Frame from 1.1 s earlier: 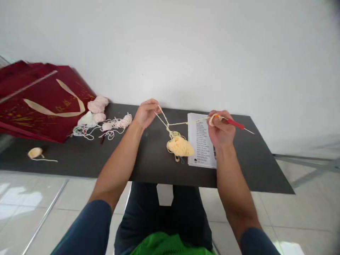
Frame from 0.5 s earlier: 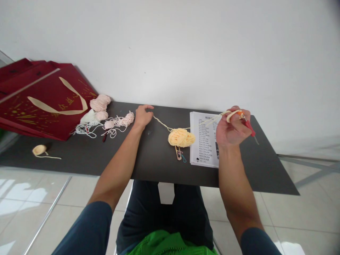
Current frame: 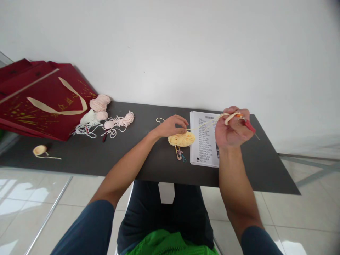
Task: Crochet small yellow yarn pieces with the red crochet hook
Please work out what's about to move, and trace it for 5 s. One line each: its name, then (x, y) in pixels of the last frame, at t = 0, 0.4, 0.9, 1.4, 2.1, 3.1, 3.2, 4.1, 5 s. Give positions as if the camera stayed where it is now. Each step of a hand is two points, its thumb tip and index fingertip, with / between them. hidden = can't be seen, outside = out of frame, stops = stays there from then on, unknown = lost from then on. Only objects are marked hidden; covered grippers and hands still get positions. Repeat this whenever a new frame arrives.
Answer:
yellow yarn ball: (182, 139) (182, 139) (179, 132) (182, 113) stops
red crochet hook: (249, 125) (244, 124) (241, 122) (215, 125) (201, 124) (198, 124) (198, 123) (200, 123) (197, 125)
small yellow crochet piece with orange stitch marker: (232, 117) (233, 114) (230, 114) (193, 122) (182, 125) (188, 126) (188, 128) (189, 126) (186, 127)
left hand: (187, 132)/(186, 132) (149, 110)/(149, 120) (179, 133)/(176, 133) (172, 117)/(176, 112) (182, 121)/(181, 121) (175, 126)/(178, 123) (176, 130)/(178, 117) (177, 125)/(176, 115) (177, 134)/(184, 117)
right hand: (233, 116)/(237, 119) (231, 111)/(237, 114) (230, 112)/(234, 116) (192, 120)/(194, 119) (189, 123)/(188, 117) (188, 122)/(191, 118) (187, 124)/(191, 118) (189, 121)/(192, 119) (188, 123)/(189, 121)

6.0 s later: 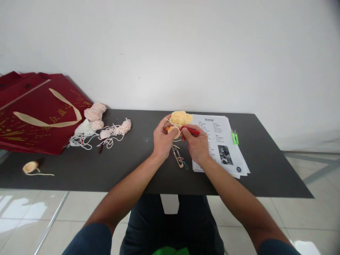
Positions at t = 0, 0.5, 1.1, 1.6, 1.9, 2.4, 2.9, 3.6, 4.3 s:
red crochet hook: (191, 130) (194, 128) (194, 130) (196, 127) (201, 126) (201, 129) (203, 127) (199, 131) (190, 141)
left hand: (179, 129)/(173, 115) (180, 130)/(174, 116) (179, 128)/(174, 116) (180, 129)/(174, 117) (178, 130)/(174, 118) (177, 130)/(173, 118) (177, 130)/(173, 119) (173, 128)/(171, 120) (169, 126)/(165, 118)
right hand: (183, 128)/(183, 127) (187, 126)/(189, 125) (187, 128)/(187, 128) (190, 126)/(191, 125) (192, 127)/(197, 126) (193, 130)/(197, 128) (197, 125)/(198, 126) (190, 131)/(192, 129) (180, 138)/(181, 134)

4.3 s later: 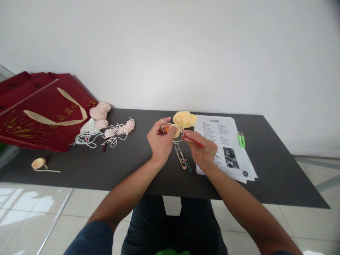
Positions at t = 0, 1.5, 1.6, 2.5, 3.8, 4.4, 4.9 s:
red crochet hook: (195, 142) (205, 130) (205, 131) (195, 145) (210, 132) (201, 128) (197, 139)
left hand: (174, 126)/(170, 119) (179, 131)/(176, 121) (178, 131)/(176, 122) (181, 127)/(175, 116) (181, 132)/(179, 120) (183, 131)/(180, 123) (183, 127)/(178, 116)
right hand: (185, 140)/(186, 135) (198, 130)/(200, 129) (197, 131)/(199, 129) (184, 139)/(186, 135) (200, 131)/(205, 131) (196, 126)/(198, 127) (188, 136)/(188, 132)

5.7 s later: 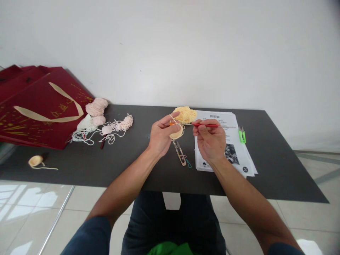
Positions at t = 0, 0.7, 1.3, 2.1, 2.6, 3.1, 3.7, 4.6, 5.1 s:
red crochet hook: (206, 125) (207, 127) (198, 126) (204, 127) (206, 129) (196, 140) (198, 139) (208, 128) (209, 138)
left hand: (183, 127)/(180, 113) (178, 133)/(183, 122) (185, 130)/(183, 120) (182, 128)/(180, 115) (181, 127)/(178, 116) (176, 123)/(173, 116) (180, 124)/(178, 113) (179, 127)/(181, 118) (180, 129)/(181, 121)
right hand: (199, 126)/(203, 124) (200, 129)/(203, 127) (196, 124)/(195, 123) (196, 126)/(200, 126) (197, 128)/(201, 128) (188, 137)/(188, 135) (187, 135)/(189, 131) (200, 127)/(205, 127) (197, 134)/(202, 135)

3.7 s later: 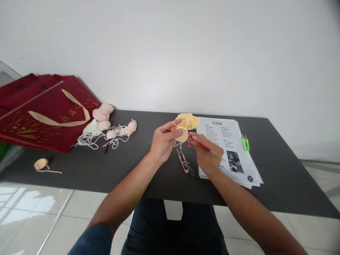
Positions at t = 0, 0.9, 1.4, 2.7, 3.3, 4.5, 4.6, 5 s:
red crochet hook: (202, 146) (212, 135) (213, 146) (203, 132) (202, 137) (208, 134) (209, 135) (209, 136)
small yellow crochet piece with orange stitch marker: (182, 135) (177, 136) (177, 137) (181, 137) (180, 137) (177, 137) (176, 137) (173, 139)
left hand: (184, 131)/(182, 120) (183, 134)/(184, 125) (184, 136)/(185, 128) (186, 134)/(186, 127) (186, 131)/(181, 120) (184, 133)/(181, 118) (182, 134)/(181, 119) (179, 137)/(184, 125)
right hand: (191, 142)/(193, 138) (203, 134)/(208, 134) (201, 142)/(206, 143) (199, 130)/(200, 131) (195, 135)/(195, 132) (202, 134)/(205, 132) (201, 135)/(205, 133) (202, 136)/(204, 135)

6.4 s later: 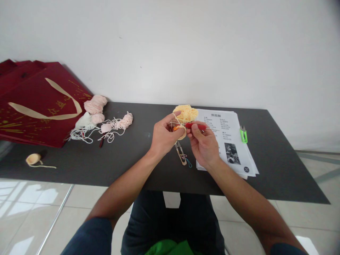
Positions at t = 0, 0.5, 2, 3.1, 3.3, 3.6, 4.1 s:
small yellow crochet piece with orange stitch marker: (180, 132) (182, 132) (190, 133) (191, 135) (192, 134) (191, 133) (189, 133)
left hand: (186, 130)/(181, 112) (185, 127)/(182, 113) (186, 129)/(186, 119) (190, 132)/(189, 127) (191, 132)/(191, 124) (185, 129)/(188, 121) (187, 133)/(186, 119)

